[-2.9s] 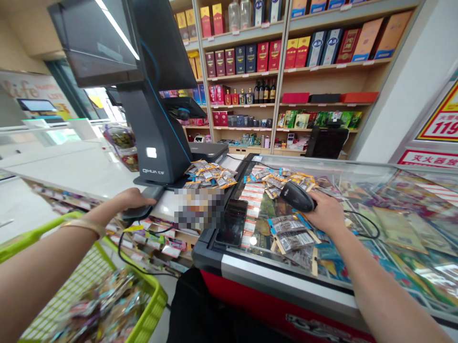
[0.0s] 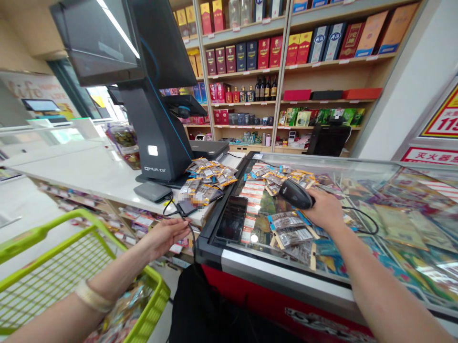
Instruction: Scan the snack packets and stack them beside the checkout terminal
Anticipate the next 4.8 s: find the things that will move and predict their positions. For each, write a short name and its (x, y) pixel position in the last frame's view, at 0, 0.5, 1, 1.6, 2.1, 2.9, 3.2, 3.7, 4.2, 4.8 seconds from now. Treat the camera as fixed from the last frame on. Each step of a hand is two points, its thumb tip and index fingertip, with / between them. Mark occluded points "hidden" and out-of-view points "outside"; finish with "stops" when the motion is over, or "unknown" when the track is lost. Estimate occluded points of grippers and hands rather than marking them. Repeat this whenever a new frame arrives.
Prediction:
black barcode scanner: (296, 194) (296, 194) (296, 194) (296, 194) (296, 195) (296, 195) (296, 195) (296, 194) (298, 190) (310, 186)
smartphone with lit screen: (187, 206) (187, 206) (189, 202) (190, 203) (189, 204) (187, 207) (194, 205) (204, 199) (203, 195) (203, 195)
blue-edged snack packet: (287, 220) (287, 220) (287, 220) (287, 220) (287, 220) (287, 220) (287, 220) (287, 220) (285, 216) (263, 175)
left hand: (187, 227)/(184, 222) (188, 225)/(189, 219) (191, 221)/(191, 212) (194, 212)/(188, 220) (189, 213)/(176, 201) (191, 214)/(182, 195) (204, 206)/(200, 193) (200, 193)/(198, 186) (288, 231)/(278, 217) (267, 184)/(261, 175)
right hand: (295, 203)/(299, 196) (295, 203)/(299, 197) (295, 203)/(299, 196) (296, 202)/(300, 197) (296, 202)/(298, 196) (296, 202)/(299, 197) (296, 203)/(299, 197) (296, 202)/(299, 196) (305, 200)/(301, 192) (309, 195)/(311, 187)

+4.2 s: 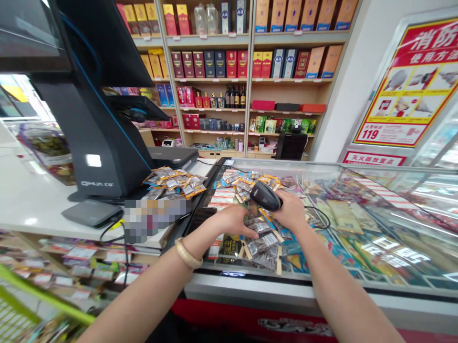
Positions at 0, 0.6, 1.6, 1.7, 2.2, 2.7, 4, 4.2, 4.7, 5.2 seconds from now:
black barcode scanner: (266, 196) (275, 192) (262, 200) (263, 199) (264, 200) (264, 200) (271, 193) (269, 195) (266, 197) (266, 199)
blue-edged snack packet: (254, 225) (231, 185) (227, 178) (226, 178) (168, 180) (152, 198) stops
beige-edged snack packet: (262, 244) (262, 244) (262, 244) (262, 244) (262, 244) (262, 244) (239, 195) (219, 180) (224, 181) (166, 179)
left hand: (257, 239)/(248, 226) (235, 193)/(230, 184) (234, 194)/(229, 180) (234, 194)/(230, 180) (185, 180)/(176, 178) (164, 188)/(174, 180) (239, 198)/(231, 199) (230, 188)/(224, 184) (234, 191)/(229, 184) (179, 180)/(175, 181)
right hand: (272, 206)/(269, 198) (275, 200)/(277, 193) (264, 209)/(265, 202) (264, 208)/(266, 202) (265, 210)/(267, 204) (266, 210)/(267, 203) (274, 202)/(274, 195) (270, 205)/(270, 197) (265, 207)/(267, 202) (266, 207)/(268, 200)

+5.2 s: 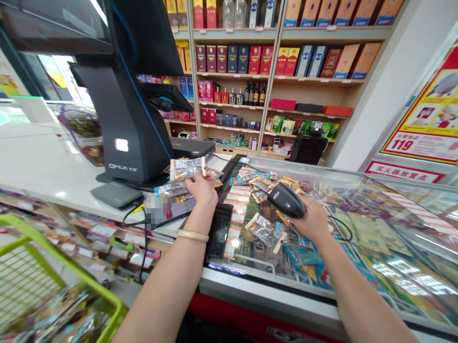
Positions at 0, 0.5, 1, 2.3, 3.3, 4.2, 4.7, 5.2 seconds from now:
black barcode scanner: (286, 201) (286, 201) (287, 200) (287, 200) (296, 195) (294, 194) (288, 199) (279, 203)
beige-edged snack packet: (188, 169) (163, 184) hidden hidden hidden hidden hidden hidden
beige-edged snack packet: (266, 232) (266, 232) (268, 230) (236, 173) (155, 186) hidden hidden hidden
blue-edged snack packet: hidden hidden hidden hidden hidden (264, 197) (255, 179) (256, 185)
left hand: (199, 172)/(195, 172) (205, 165)/(205, 166) (256, 237)/(260, 216) (234, 173)/(229, 172) (259, 200)/(260, 197) (259, 203)/(259, 184) (249, 189)/(247, 169) (251, 194)/(258, 177)
right hand: (286, 210)/(287, 203) (285, 210)/(288, 205) (284, 209)/(287, 202) (289, 210)/(289, 203) (296, 204)/(297, 198) (296, 204)/(297, 198) (289, 209)/(290, 201) (286, 215)/(282, 204)

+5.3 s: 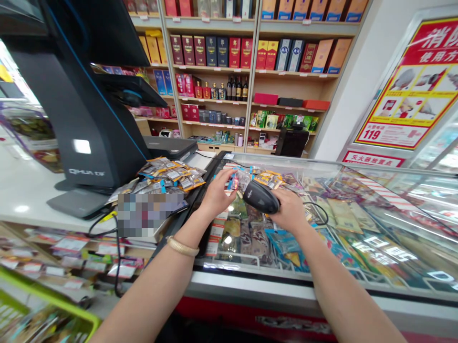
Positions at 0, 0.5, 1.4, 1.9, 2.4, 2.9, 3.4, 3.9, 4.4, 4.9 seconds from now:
black barcode scanner: (261, 197) (266, 197) (280, 189) (296, 187) (297, 187) (294, 190) (290, 192) stops
blue-edged snack packet: (238, 181) (187, 156) (146, 177) stops
orange-edged snack packet: hidden hidden hidden (273, 205) (272, 206) (260, 196) (251, 183) (251, 182) (226, 189) (223, 173)
left hand: (233, 191)/(239, 173) (195, 168)/(169, 156) (213, 177)/(209, 165) (261, 224)/(267, 206) (271, 221)/(261, 206) (255, 208)/(254, 185) (244, 194)/(243, 171) (245, 194)/(240, 172) (226, 183)/(223, 176) (225, 180)/(219, 172)
right hand: (268, 208)/(264, 199) (270, 206)/(268, 200) (283, 198)/(282, 189) (300, 196)/(296, 189) (300, 197)/(297, 188) (297, 199)/(295, 192) (293, 201)/(291, 192) stops

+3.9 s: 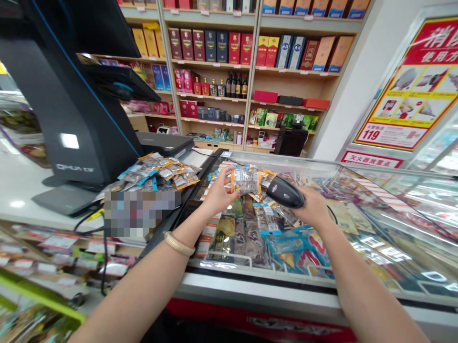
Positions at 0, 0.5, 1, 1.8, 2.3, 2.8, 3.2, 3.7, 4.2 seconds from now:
black barcode scanner: (285, 192) (285, 194) (286, 195) (288, 192) (294, 188) (295, 187) (292, 186) (290, 189) (286, 193)
orange-edged snack packet: (245, 181) (221, 188) (218, 171) hidden hidden hidden hidden hidden hidden
pile of small snack packets: (263, 190) (263, 190) (263, 190) (263, 190) (259, 185) (257, 196) (255, 207) stops
blue-edged snack packet: hidden hidden hidden hidden hidden hidden hidden (229, 185) (227, 174)
left hand: (240, 193)/(235, 171) (221, 181)/(218, 174) (220, 179)/(214, 170) (192, 157)/(196, 156) (253, 167)/(243, 163) unknown
right hand: (285, 202)/(285, 193) (285, 202)/(285, 192) (286, 203)/(284, 190) (289, 201)/(288, 190) (298, 197)/(295, 188) (297, 196)/(296, 187) (295, 197)/(294, 190) (291, 198)/(291, 189) (289, 201)/(287, 192)

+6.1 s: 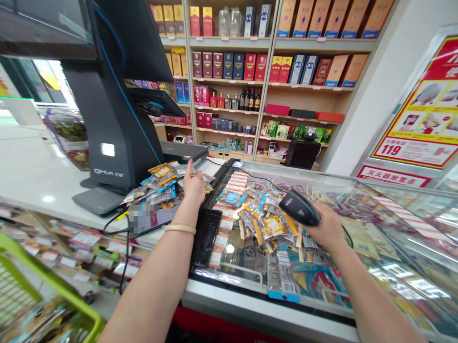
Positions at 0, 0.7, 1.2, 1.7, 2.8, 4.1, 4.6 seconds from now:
blue-edged snack packet: (232, 198) (234, 196) (249, 187) (254, 190) (190, 181) stops
orange-edged snack packet: hidden hidden hidden hidden hidden (249, 180) (230, 168)
left hand: (204, 173)/(194, 156) (225, 200)/(230, 193) (247, 195)/(246, 185) (250, 194)/(249, 188) (242, 188)/(238, 184) (258, 198)/(255, 190) (232, 179)/(227, 178)

